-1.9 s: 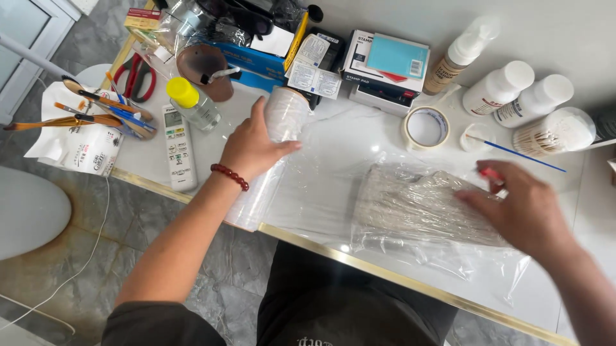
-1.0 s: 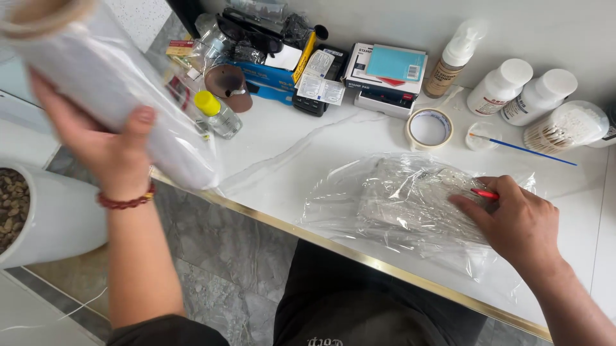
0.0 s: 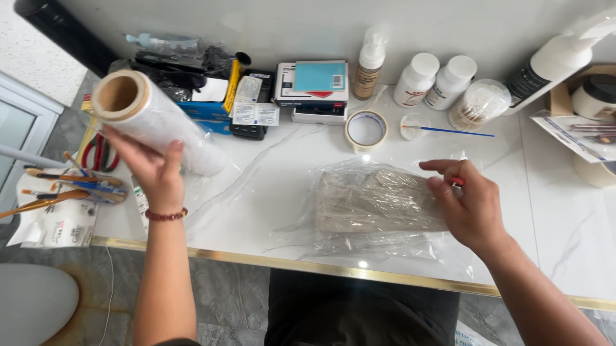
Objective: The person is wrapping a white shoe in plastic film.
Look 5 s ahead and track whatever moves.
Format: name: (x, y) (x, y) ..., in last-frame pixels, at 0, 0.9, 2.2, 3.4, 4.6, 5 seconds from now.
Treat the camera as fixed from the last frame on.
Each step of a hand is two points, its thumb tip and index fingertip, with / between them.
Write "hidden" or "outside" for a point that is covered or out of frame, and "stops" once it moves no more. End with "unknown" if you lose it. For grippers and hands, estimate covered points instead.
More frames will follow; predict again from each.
roll of clear plastic film: (162, 125) (149, 126) stops
white shoe in plastic film: (387, 202) (394, 196) (354, 223) (340, 228) (361, 204) (377, 191)
red pen-shaped cutter: (456, 181) (530, 202) stops
left hand: (181, 147)/(108, 123) (354, 223)/(311, 190) (252, 195)/(282, 173) (255, 227)/(285, 186) (307, 188)/(306, 171) (345, 224)/(307, 166)
right hand: (435, 178)/(447, 180) (455, 191)/(464, 175) (409, 292)/(445, 204) (414, 235)/(419, 216) (352, 238)/(383, 218) (405, 200)/(428, 196)

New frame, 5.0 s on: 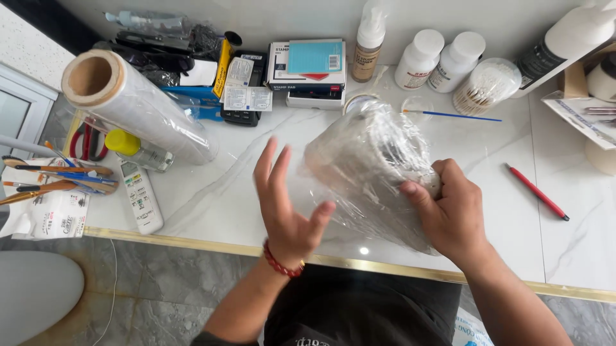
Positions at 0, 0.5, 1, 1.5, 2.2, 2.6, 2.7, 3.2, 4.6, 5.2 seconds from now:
white shoe in plastic film: (375, 178) (393, 170) (401, 181) (388, 178) (378, 172) (391, 169) (393, 170) (383, 170) (383, 188) (357, 179)
left hand: (336, 210)/(298, 150) (362, 200)/(345, 203) (357, 201)/(319, 159) (365, 212)/(353, 162) (368, 211)/(327, 170) (376, 210)/(340, 172) (372, 208)/(341, 173) (336, 205)/(334, 177) (344, 252)/(328, 184) (268, 227)/(284, 158)
right hand: (402, 186)/(427, 182) (420, 181)/(434, 186) (450, 176)/(431, 164) (395, 200)/(452, 154) (369, 208)/(435, 145) (385, 202)/(445, 151) (381, 203)/(447, 155) (367, 217)/(424, 180) (349, 233)/(405, 215) (338, 223)/(379, 203)

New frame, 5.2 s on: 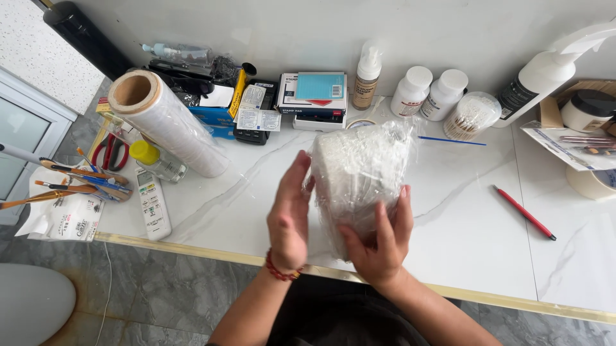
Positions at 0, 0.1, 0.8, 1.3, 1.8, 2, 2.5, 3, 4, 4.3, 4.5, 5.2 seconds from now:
white shoe in plastic film: (361, 185) (362, 186) (373, 189) (369, 180) (352, 168) (352, 178) (367, 217) (373, 224) (355, 225) (359, 249) (362, 248) (375, 255)
left hand: (284, 219)/(299, 163) (285, 213)/(301, 170) (345, 231)/(340, 190) (346, 226)/(343, 190) (337, 228)/(317, 172) (306, 208)/(319, 169) (309, 216)/(345, 183) (327, 207)/(354, 188) (311, 183)/(348, 175) (327, 197)/(362, 188) (327, 202)/(367, 197) (341, 209)/(378, 209)
right hand: (343, 226)/(380, 203) (353, 223)/(386, 197) (382, 229)/(398, 162) (359, 252)/(385, 183) (335, 283)/(347, 219) (317, 295)/(311, 250) (406, 204)/(400, 176) (415, 207)/(393, 196) (410, 206)/(382, 185) (420, 199)/(405, 158) (382, 200)/(381, 160) (389, 203)/(386, 184)

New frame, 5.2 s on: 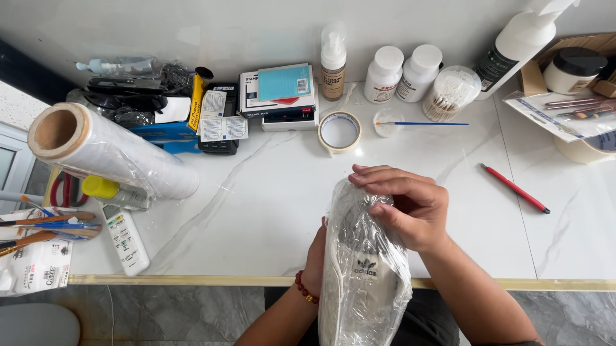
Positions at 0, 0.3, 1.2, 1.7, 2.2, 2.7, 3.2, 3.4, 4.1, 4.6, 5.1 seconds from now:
white shoe in plastic film: (366, 264) (361, 263) (347, 252) (335, 246) (333, 242) (343, 232) (349, 232) (350, 232) (350, 229) (416, 180) (416, 163)
left hand: (326, 214)/(366, 206) (328, 207)/(368, 202) (311, 199)/(353, 191) (283, 212)/(322, 193) (280, 218)/(310, 196) (337, 233)/(295, 190) (335, 215)/(304, 179) (334, 212)/(303, 176) (323, 160)/(329, 143) (309, 161)/(325, 145) (326, 185)/(358, 176)
right hand: (371, 212)/(365, 192) (371, 194)/(376, 192) (351, 247)/(353, 192) (375, 232)/(376, 202) (372, 221)/(375, 204) (366, 216)/(372, 200) (344, 209)/(346, 171) (346, 206)/(345, 172) (355, 315)/(399, 256) (531, 216)/(491, 163) (514, 193)/(491, 128)

